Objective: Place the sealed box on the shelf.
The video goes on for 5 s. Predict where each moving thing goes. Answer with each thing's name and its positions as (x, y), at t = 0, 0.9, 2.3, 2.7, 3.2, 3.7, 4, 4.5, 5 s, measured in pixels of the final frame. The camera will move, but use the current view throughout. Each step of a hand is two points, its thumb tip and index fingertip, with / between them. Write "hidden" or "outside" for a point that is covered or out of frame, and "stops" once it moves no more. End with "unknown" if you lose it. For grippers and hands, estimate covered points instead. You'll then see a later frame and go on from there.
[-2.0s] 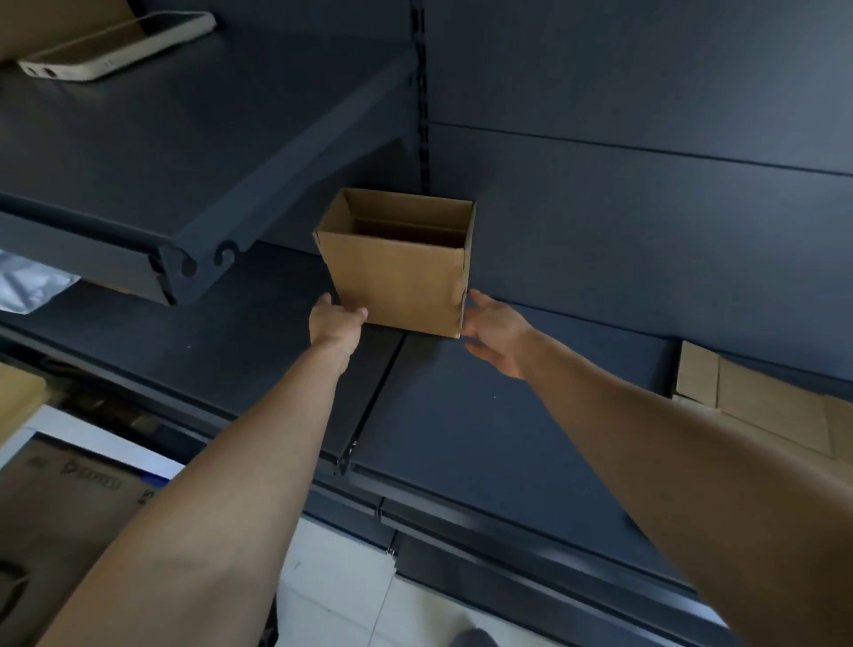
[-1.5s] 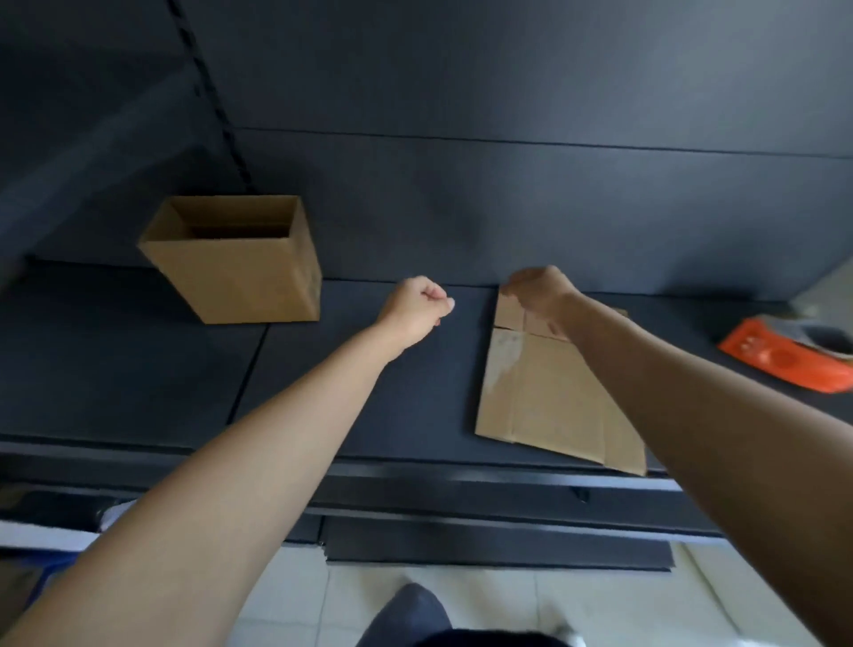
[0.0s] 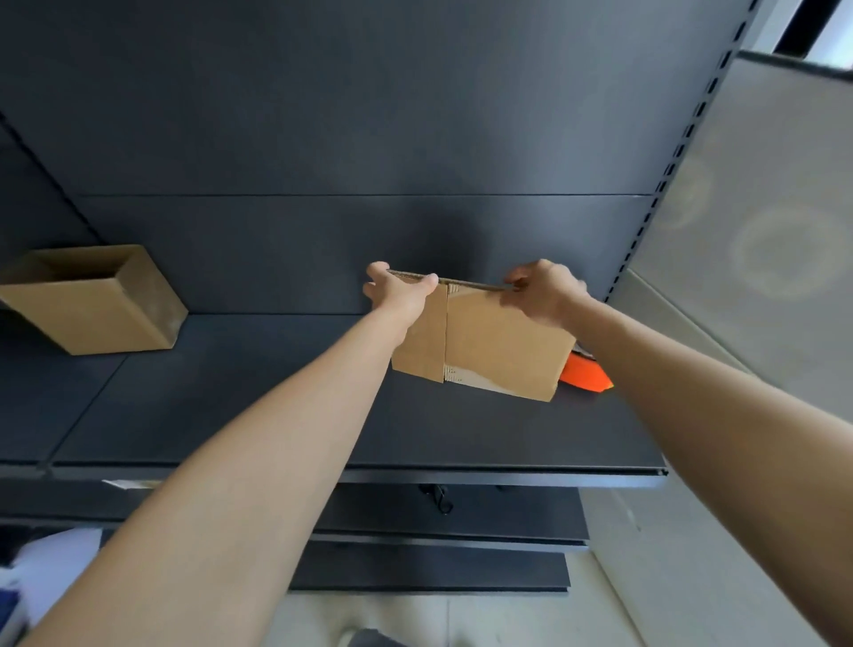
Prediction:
brown cardboard box with a torn pale patch: (477, 336) (480, 334) (489, 368) (486, 377) (487, 351) (490, 348) (492, 349) (489, 347) (485, 347)
left hand: (431, 271)/(388, 267) (448, 275)/(388, 262) (424, 321)/(423, 272) (429, 309)/(423, 260) (422, 304)/(415, 260) (449, 314)/(446, 295) (457, 320)/(433, 284) (468, 306)/(437, 279) (461, 309)/(440, 279)
right hand: (495, 291)/(500, 287) (535, 289)/(544, 306) (534, 284)/(522, 301) (497, 344)/(486, 319) (529, 286)/(527, 306) (538, 268)/(541, 292) (551, 287)/(529, 300) (518, 314)/(515, 298) (531, 315)/(513, 296)

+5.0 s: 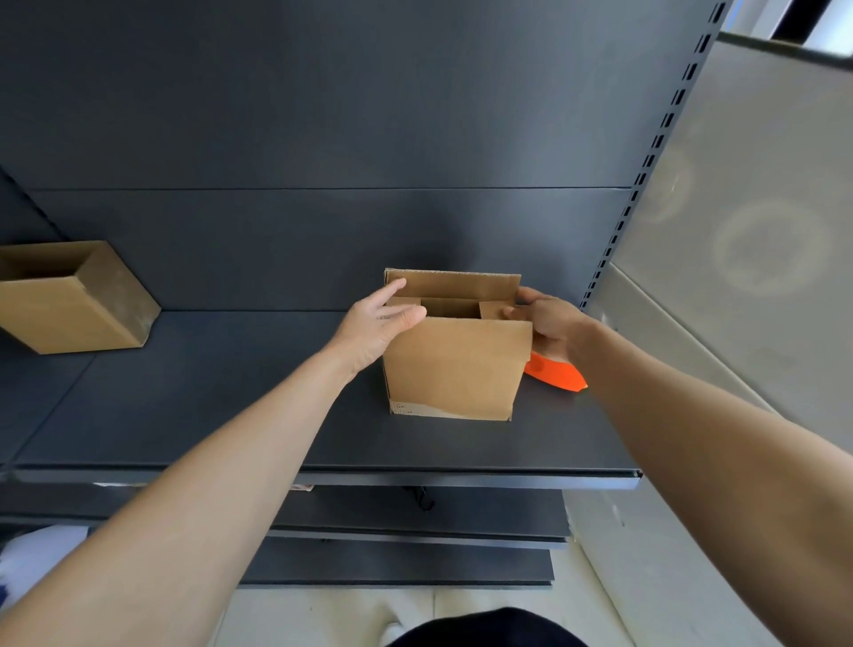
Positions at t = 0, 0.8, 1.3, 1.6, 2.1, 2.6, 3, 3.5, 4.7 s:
orange tape dispenser with yellowish roll: (556, 371) (556, 371) (556, 371) (565, 351) (589, 248) (522, 276) (498, 284) (457, 285) (518, 279)
left hand: (427, 309)/(408, 277) (419, 320)/(420, 311) (447, 316)/(454, 306) (444, 316)/(452, 305) (446, 313)/(454, 303) (412, 236)/(447, 278) (427, 280)/(428, 290) (387, 281)/(385, 290) (375, 282)/(375, 277)
right hand: (505, 314)/(487, 294) (494, 321)/(480, 301) (526, 308)/(514, 299) (548, 376)/(561, 363) (564, 209)/(552, 247) (505, 228)/(517, 258) (488, 232)/(503, 262) (462, 241)/(489, 269) (518, 249)/(548, 267)

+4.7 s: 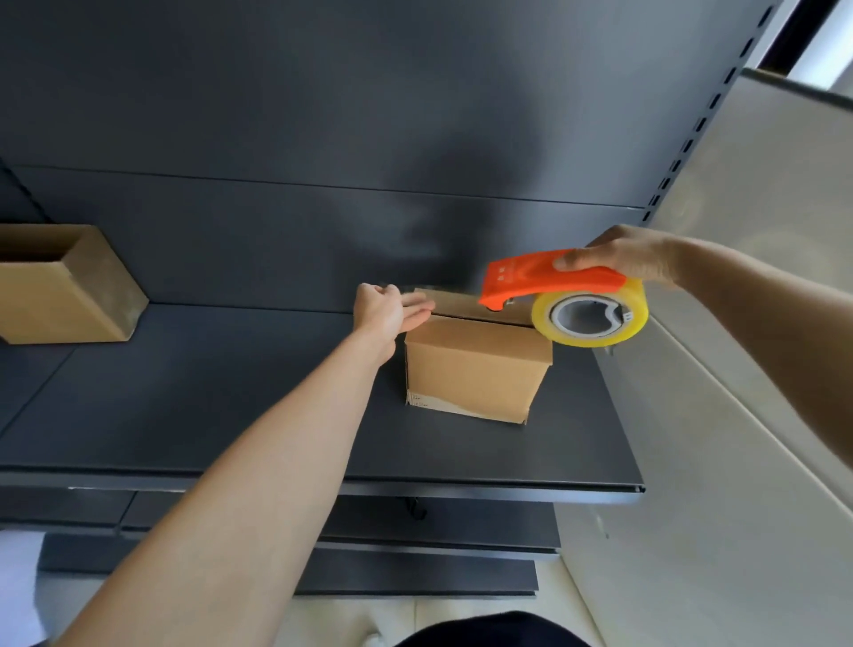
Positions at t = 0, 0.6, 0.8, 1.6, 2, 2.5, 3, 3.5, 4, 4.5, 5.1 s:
brown cardboard box with a torn pale patch: (476, 359) (476, 359) (476, 359) (476, 359) (476, 359) (480, 353) (481, 353) (500, 357) (536, 356) (563, 353) (559, 350)
orange tape dispenser with yellowish roll: (573, 295) (579, 285) (575, 305) (554, 303) (549, 302) (547, 300) (543, 301) (563, 301) (722, 330) (700, 354) (637, 349)
left hand: (392, 286)/(391, 281) (385, 283)/(386, 283) (387, 284)/(387, 281) (359, 272)/(363, 278) (374, 302)/(373, 310) (414, 334)/(418, 345) (427, 281)/(436, 275) (457, 286)/(458, 294) (455, 292)/(459, 287) stops
right hand: (546, 262)/(571, 281) (548, 247)/(572, 271) (541, 270)/(568, 288) (528, 263)/(553, 283) (519, 265)/(546, 286) (518, 263)/(546, 285) (507, 261)/(536, 280) (525, 269)/(545, 284) (699, 309)/(689, 322) (662, 336)/(681, 343) (592, 341)/(616, 332)

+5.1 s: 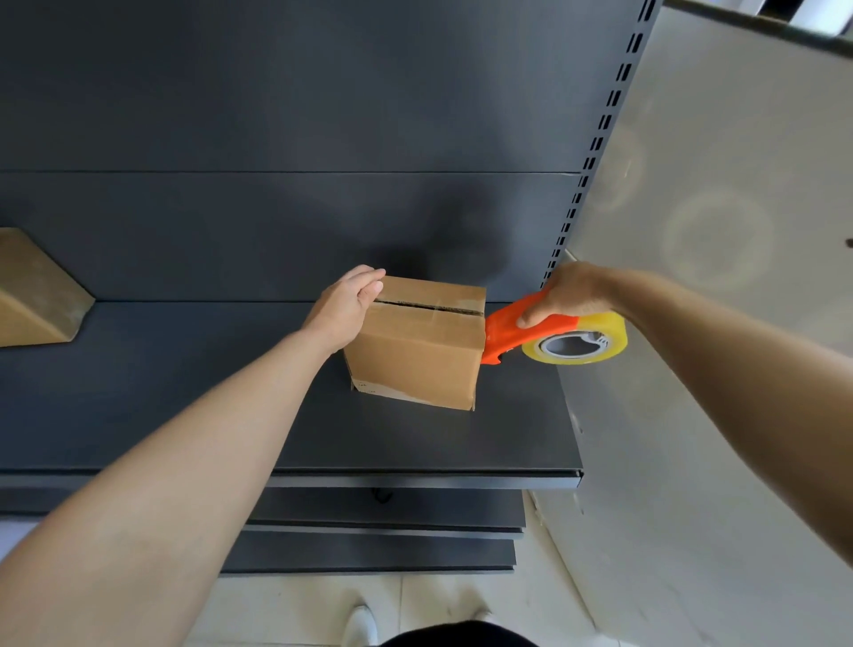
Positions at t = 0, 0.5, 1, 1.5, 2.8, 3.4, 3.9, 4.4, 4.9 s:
brown cardboard box with a torn pale patch: (416, 343) (415, 341) (411, 340) (407, 343) (182, 331) outside outside outside outside
orange tape dispenser with yellowish roll: (557, 330) (516, 344) (511, 362) (511, 362) (511, 362) hidden hidden hidden hidden
left hand: (374, 279)/(381, 268) (374, 281)/(341, 253) (369, 276)/(355, 310) (361, 277)/(357, 308) (102, 354)/(127, 349) outside outside outside outside
right hand: (513, 323)/(545, 311) (513, 340)/(509, 323) (457, 308)/(467, 316) (466, 314)/(469, 315) (265, 267)/(250, 313) outside outside outside outside

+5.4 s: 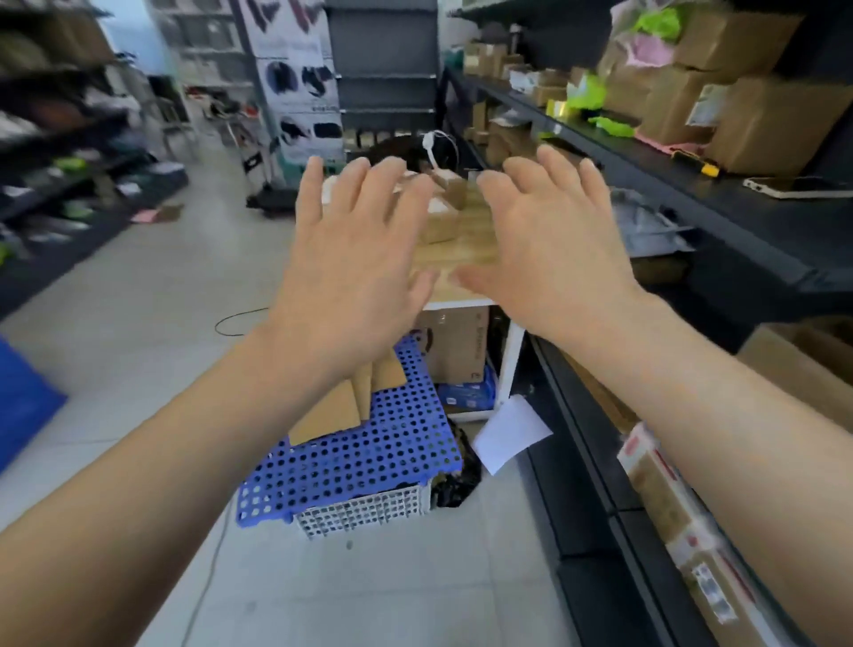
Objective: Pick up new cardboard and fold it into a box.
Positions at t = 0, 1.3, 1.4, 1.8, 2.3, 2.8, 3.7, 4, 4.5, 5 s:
flat tan cardboard box with slotted flaps: (324, 411) (324, 411) (321, 394) (331, 398) (338, 338) (471, 286) outside outside outside hidden
small brown cardboard box: (361, 390) (361, 390) (367, 378) (371, 375) (392, 329) (562, 315) hidden hidden hidden hidden
left hand: (426, 270)/(414, 182) (305, 403)/(287, 397) (306, 408)/(284, 406) (309, 411)/(297, 420) (305, 343)/(303, 347) (436, 280)/(436, 281) outside outside outside unknown
right hand: (444, 265)/(481, 167) (344, 384)/(357, 386) (347, 387)/(373, 385) (363, 387)/(362, 398) (386, 330)/(379, 338) (552, 315)/(540, 319) unknown

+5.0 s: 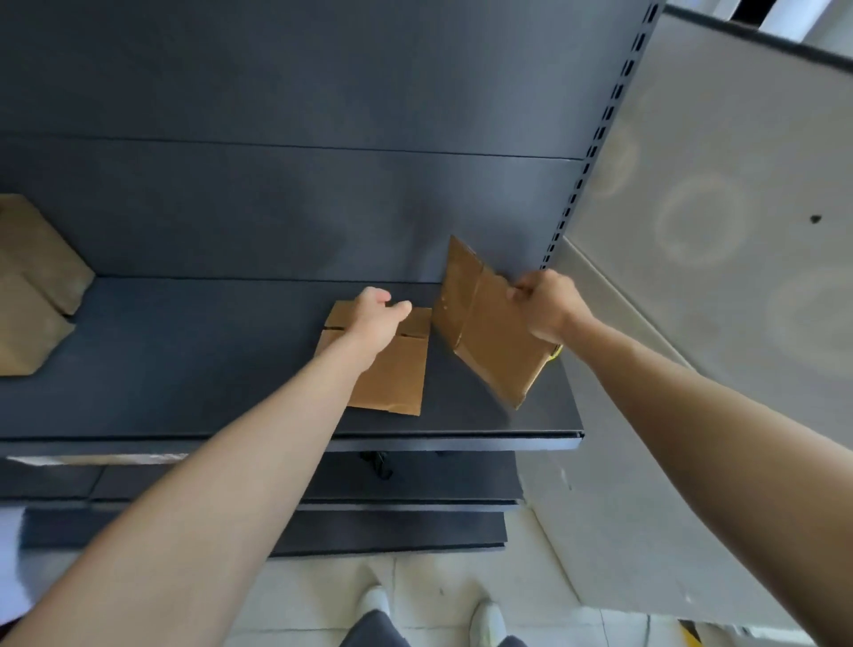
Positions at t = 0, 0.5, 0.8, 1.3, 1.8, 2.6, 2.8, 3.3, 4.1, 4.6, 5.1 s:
small brown cardboard box: (492, 323) (520, 349) (523, 351) (515, 348) (497, 346) (481, 360) (480, 349) (492, 347) (490, 346) (496, 347) (503, 348)
left hand: (401, 301)/(384, 292) (485, 286)/(438, 279) (487, 292)/(443, 278) (476, 296)/(441, 277) (455, 323)/(431, 279) (437, 311)/(427, 264) (427, 315)/(421, 270) (449, 321)/(434, 279) (452, 320)/(444, 285) (455, 320)/(445, 284) (469, 321)/(467, 297)
right hand: (517, 288)/(512, 303) (534, 314)/(524, 308) (555, 312)/(562, 334) (542, 305)/(555, 330) (538, 286)/(535, 314) (489, 372)/(487, 330) (513, 335)/(503, 331) (540, 287)/(529, 309) (527, 277)/(536, 306) (506, 288)/(524, 308) (506, 279)/(539, 299)

